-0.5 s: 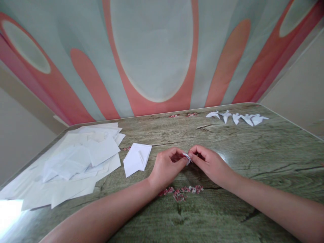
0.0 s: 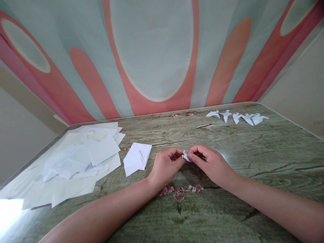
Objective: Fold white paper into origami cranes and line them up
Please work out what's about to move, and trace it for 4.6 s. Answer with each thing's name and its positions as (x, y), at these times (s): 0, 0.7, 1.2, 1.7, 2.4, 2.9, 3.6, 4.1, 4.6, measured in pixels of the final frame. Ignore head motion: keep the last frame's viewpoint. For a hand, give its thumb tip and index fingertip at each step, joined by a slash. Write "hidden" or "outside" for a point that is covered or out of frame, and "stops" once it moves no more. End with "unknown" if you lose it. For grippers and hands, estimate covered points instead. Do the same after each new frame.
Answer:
white origami crane: (186, 157) (186, 160) (187, 156) (186, 157) (186, 155) (187, 159) (187, 162) (187, 163) (186, 165)
left hand: (186, 158)/(187, 157) (187, 158)/(186, 158) (186, 154)/(187, 157) (189, 157)/(185, 161) (188, 157)/(184, 152) (189, 158)/(186, 154) (186, 162)/(188, 160) (186, 162)/(184, 163) (184, 163)/(184, 166)

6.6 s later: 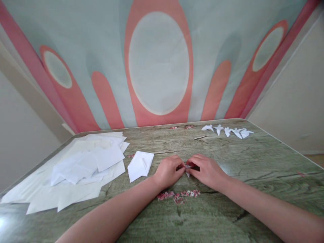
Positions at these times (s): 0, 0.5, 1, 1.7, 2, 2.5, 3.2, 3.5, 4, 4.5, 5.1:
white origami crane: (187, 169) (188, 169) (260, 139) (255, 135) (258, 136) (244, 137) (189, 165) (184, 157) (184, 159) (185, 160) (185, 167)
left hand: (185, 169)/(185, 171) (185, 168)/(186, 166) (181, 164)/(185, 167) (182, 164)/(185, 166) (183, 164)/(186, 166) (185, 164)/(188, 166) (190, 168)/(189, 172) (186, 160)/(183, 166) (187, 163)/(182, 168) (184, 165)/(183, 168) (181, 166)/(185, 165)
right hand: (189, 169)/(190, 169) (189, 167)/(190, 170) (259, 136)/(259, 134) (256, 135)/(256, 133) (261, 134)/(257, 134) (243, 137)/(246, 139) (189, 163)/(190, 168) (188, 163)/(187, 160) (188, 162)/(189, 167) (191, 158)/(190, 158) (189, 165)/(189, 167)

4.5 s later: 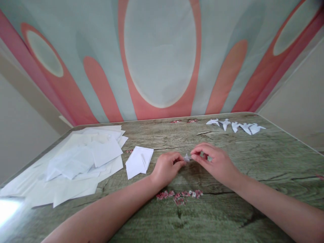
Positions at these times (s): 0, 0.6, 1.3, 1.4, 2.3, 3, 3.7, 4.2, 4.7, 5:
white origami crane: (187, 158) (187, 165) (188, 169) (187, 166) (186, 169) (188, 162) (186, 157) (185, 156) (179, 155) (185, 161)
left hand: (186, 163)/(184, 166) (183, 164)/(186, 163) (188, 168)/(186, 167) (190, 173)/(187, 161) (187, 167)/(185, 169) (187, 164)/(187, 165) (186, 159)/(185, 164) (185, 160)/(185, 161) (175, 155)/(177, 150) (180, 159)/(185, 160)
right hand: (195, 156)/(193, 156) (191, 163)/(191, 165) (190, 167)/(192, 169) (191, 167)/(191, 167) (190, 168)/(191, 168) (190, 163)/(191, 167) (188, 161)/(190, 166) (188, 163)/(190, 166) (190, 155)/(187, 154) (187, 159)/(186, 159)

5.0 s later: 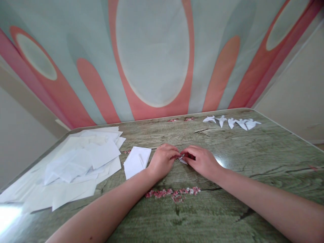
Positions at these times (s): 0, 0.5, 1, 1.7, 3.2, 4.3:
white origami crane: (182, 159) (180, 162) (179, 161) (178, 164) (183, 167) (184, 167)
left hand: (177, 157)/(182, 158) (179, 160)/(179, 161) (178, 159)/(180, 154) (177, 161)/(178, 161) (184, 164)/(179, 167) (183, 164)/(181, 166)
right hand: (183, 157)/(183, 157) (183, 161)/(185, 161) (183, 162)/(184, 163) (185, 163)/(178, 166) (185, 162)/(186, 165) (187, 163)/(187, 164)

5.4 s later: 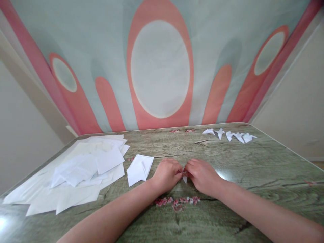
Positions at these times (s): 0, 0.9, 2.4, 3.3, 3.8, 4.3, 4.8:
white origami crane: (185, 177) (183, 175) (185, 168) (188, 177) (187, 174) (189, 168) (185, 174)
left hand: (184, 174)/(181, 176) (182, 174)/(181, 174) (184, 169)/(184, 170) (185, 176)/(185, 181) (183, 171)/(184, 173) (180, 166)/(182, 164) (185, 172)/(183, 174)

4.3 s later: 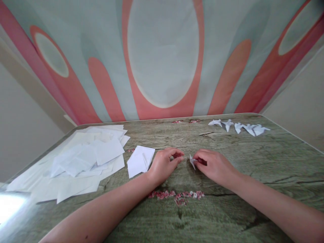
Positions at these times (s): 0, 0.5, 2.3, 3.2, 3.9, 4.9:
white origami crane: (192, 161) (188, 167) hidden (259, 130) (258, 129) hidden
left hand: (183, 159)/(185, 157) (189, 165)/(186, 167) (186, 161)/(186, 164) stops

